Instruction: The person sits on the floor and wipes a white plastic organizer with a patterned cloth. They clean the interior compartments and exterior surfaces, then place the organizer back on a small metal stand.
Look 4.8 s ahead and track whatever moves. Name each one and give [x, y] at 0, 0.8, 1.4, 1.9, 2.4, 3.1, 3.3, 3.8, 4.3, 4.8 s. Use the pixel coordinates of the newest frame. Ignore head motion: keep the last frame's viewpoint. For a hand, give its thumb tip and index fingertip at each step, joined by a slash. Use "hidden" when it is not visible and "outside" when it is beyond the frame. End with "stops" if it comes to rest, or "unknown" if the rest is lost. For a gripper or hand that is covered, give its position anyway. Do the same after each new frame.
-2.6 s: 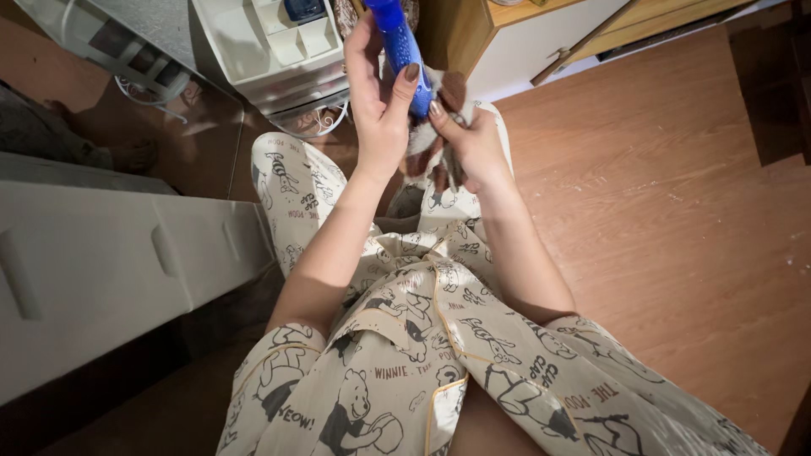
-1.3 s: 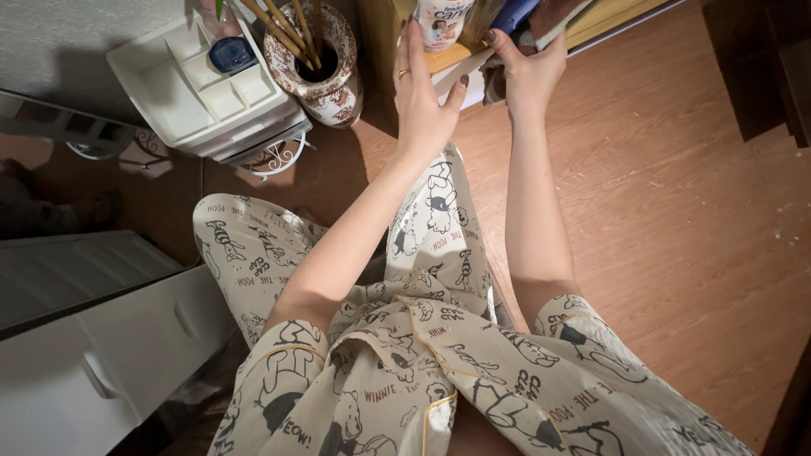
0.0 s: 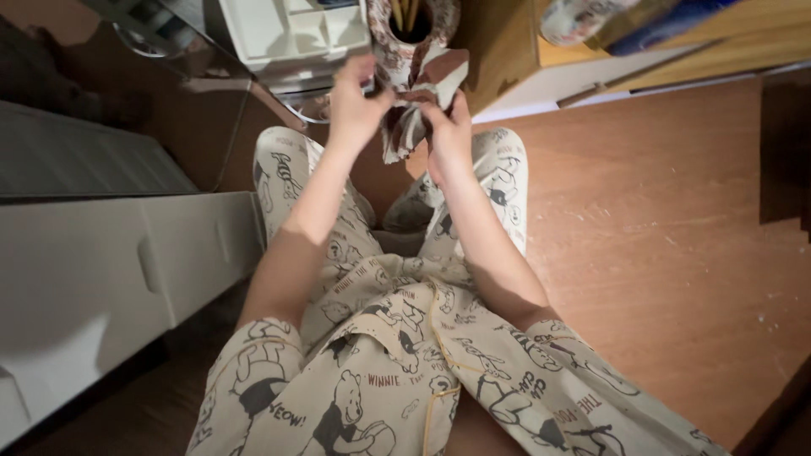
brown and white patterned cloth: [421, 99] [392, 116] [406, 50] [396, 116] [441, 135] [501, 147] [458, 135] [464, 128] [448, 150] [467, 162]
blue-lidded Vaseline jar: [337, 3] [334, 15] [361, 71] [381, 105] [404, 144] [437, 136] [429, 150] [432, 148] [421, 124] [447, 133]
left hand: [391, 94]/[374, 60] [333, 35]/outside [374, 92]/[345, 56] [381, 121]/[376, 97] [425, 158]/[398, 124] [445, 151]/[423, 117] [444, 151]/[417, 105] [447, 162]/[402, 111] [394, 122]/[394, 124] [426, 147]/[419, 109]
right hand: [428, 104]/[438, 80] [383, 125]/[401, 111] [408, 82]/[409, 49] [400, 159]/[376, 139] [449, 149]/[436, 129] [519, 138]/[520, 117] [465, 162]/[447, 145] [468, 149]/[463, 120] [410, 191]/[406, 179] [499, 127]/[498, 98]

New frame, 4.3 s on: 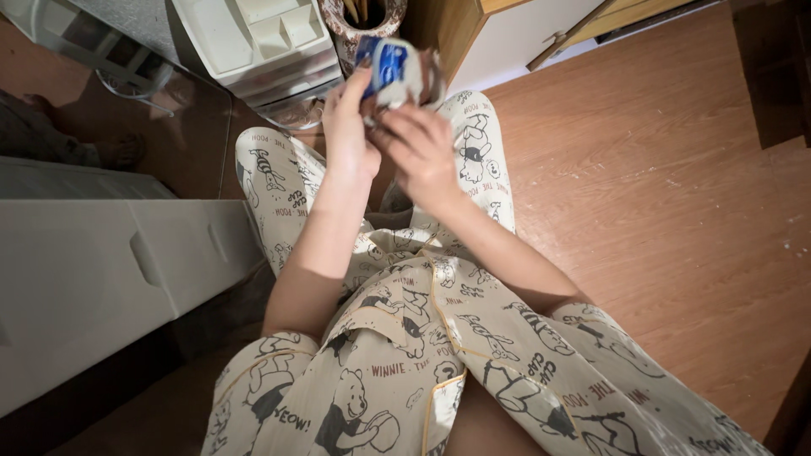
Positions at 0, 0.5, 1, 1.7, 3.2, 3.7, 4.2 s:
brown and white patterned cloth: [418, 86] [440, 95] [483, 97] [623, 93] [414, 44] [368, 54] [378, 61]
blue-lidded Vaseline jar: [389, 70] [410, 62] [432, 55] [652, 21] hidden hidden hidden
left hand: [360, 73]/[363, 77] [391, 82]/[378, 45] [436, 82]/[420, 30] [631, 49]/outside [396, 51]/[390, 34] outside outside
right hand: [390, 140]/[380, 125] [466, 49]/[459, 16] [500, 65]/[508, 38] [632, 51]/[676, 30] [426, 28]/[425, 9] [385, 40]/[380, 21] [391, 43]/[384, 19]

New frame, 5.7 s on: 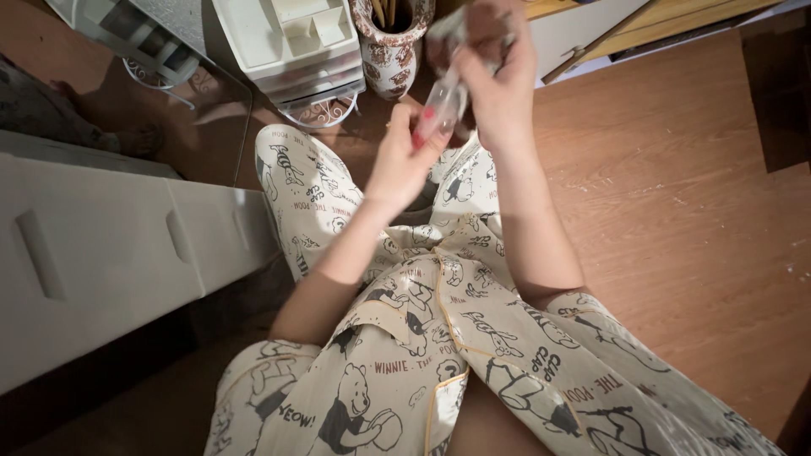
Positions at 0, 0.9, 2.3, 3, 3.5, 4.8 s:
brown and white patterned cloth: [466, 44] [474, 31] [553, 27] [577, 28] [555, 46] hidden
clear pink bottle with red tip: [438, 109] [457, 100] outside outside outside outside
left hand: [449, 123]/[425, 114] [436, 103]/[441, 95] [526, 19]/outside [519, 19]/outside [503, 43]/outside [216, 69]/[204, 45]
right hand: [456, 46]/[474, 15] [471, 45]/[474, 22] [524, 26]/outside [543, 17]/outside [532, 30]/[601, 19] unknown

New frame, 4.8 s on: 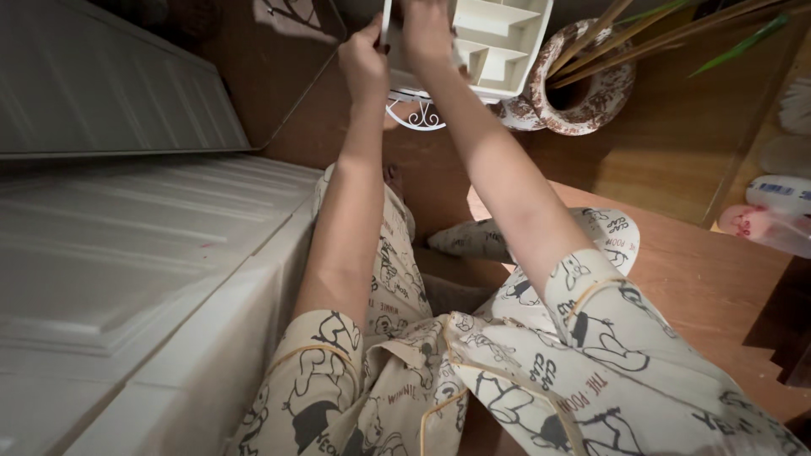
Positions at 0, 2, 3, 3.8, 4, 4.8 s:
brown and white patterned cloth: hidden [593, 222] hidden [591, 330] [576, 303] [592, 296]
white plastic drawer organizer: [466, 48] [550, 161] [683, 304] [650, 299] [664, 318] [643, 300]

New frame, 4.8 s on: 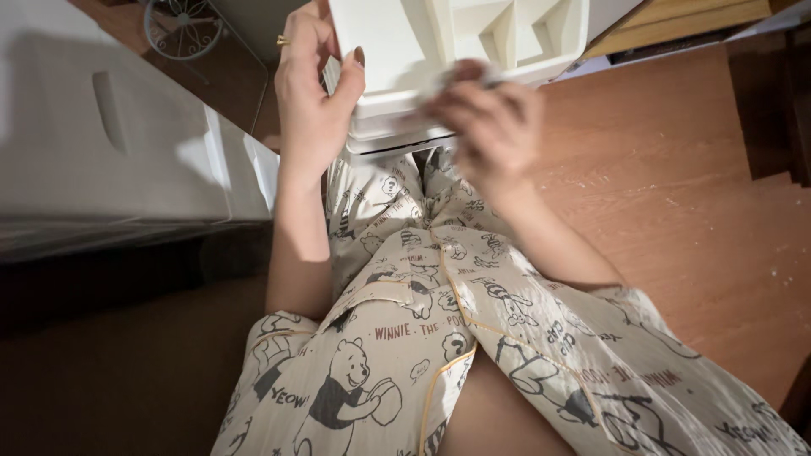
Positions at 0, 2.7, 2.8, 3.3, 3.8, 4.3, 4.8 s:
brown and white patterned cloth: [456, 101] [427, 75] [421, 77] [389, 88] [504, 75] [469, 78] [476, 72]
left hand: [353, 57]/[336, 55] [365, 76]/[350, 71] [361, 83]/[347, 81] [364, 70]/[345, 71] [356, 81]/[339, 72] [343, 79]/[325, 73] [450, 115]/[438, 89]
right hand: [456, 113]/[445, 107] [391, 29]/[389, 28] [384, 37]/[384, 21] [416, 86]/[409, 85] [500, 83]/[494, 53] [495, 109]/[471, 79] [503, 87]/[494, 66]

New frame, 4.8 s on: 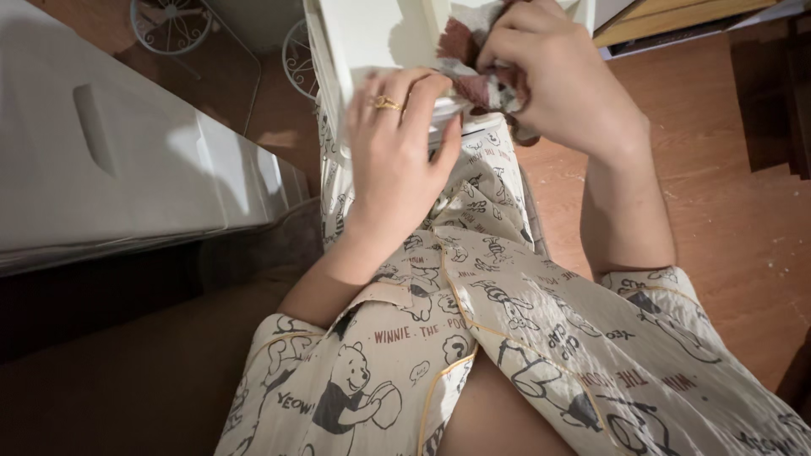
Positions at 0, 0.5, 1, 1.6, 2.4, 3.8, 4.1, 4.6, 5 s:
brown and white patterned cloth: [479, 70] [465, 66] [475, 87] [514, 70] [466, 76] [521, 66] [497, 60] [515, 80] [515, 68]
white plastic drawer organizer: [444, 57] [445, 61] [454, 64] [447, 58] [444, 56] [442, 50] [438, 51] [449, 52] [435, 42]
left hand: [452, 114]/[440, 88] [445, 116]/[441, 110] [449, 117]/[441, 119] [442, 114]/[437, 116] [441, 116]/[436, 114] [456, 108]/[454, 78] [449, 104]/[448, 93] [461, 117]/[459, 104] [458, 117]/[455, 109]
right hand: [506, 84]/[497, 63] [493, 101]/[478, 87] [496, 116]/[497, 97] [527, 78]/[510, 59] [502, 96]/[498, 82] [519, 89]/[560, 47] [491, 135]/[520, 82] [518, 92]/[551, 76] [498, 144]/[524, 70]

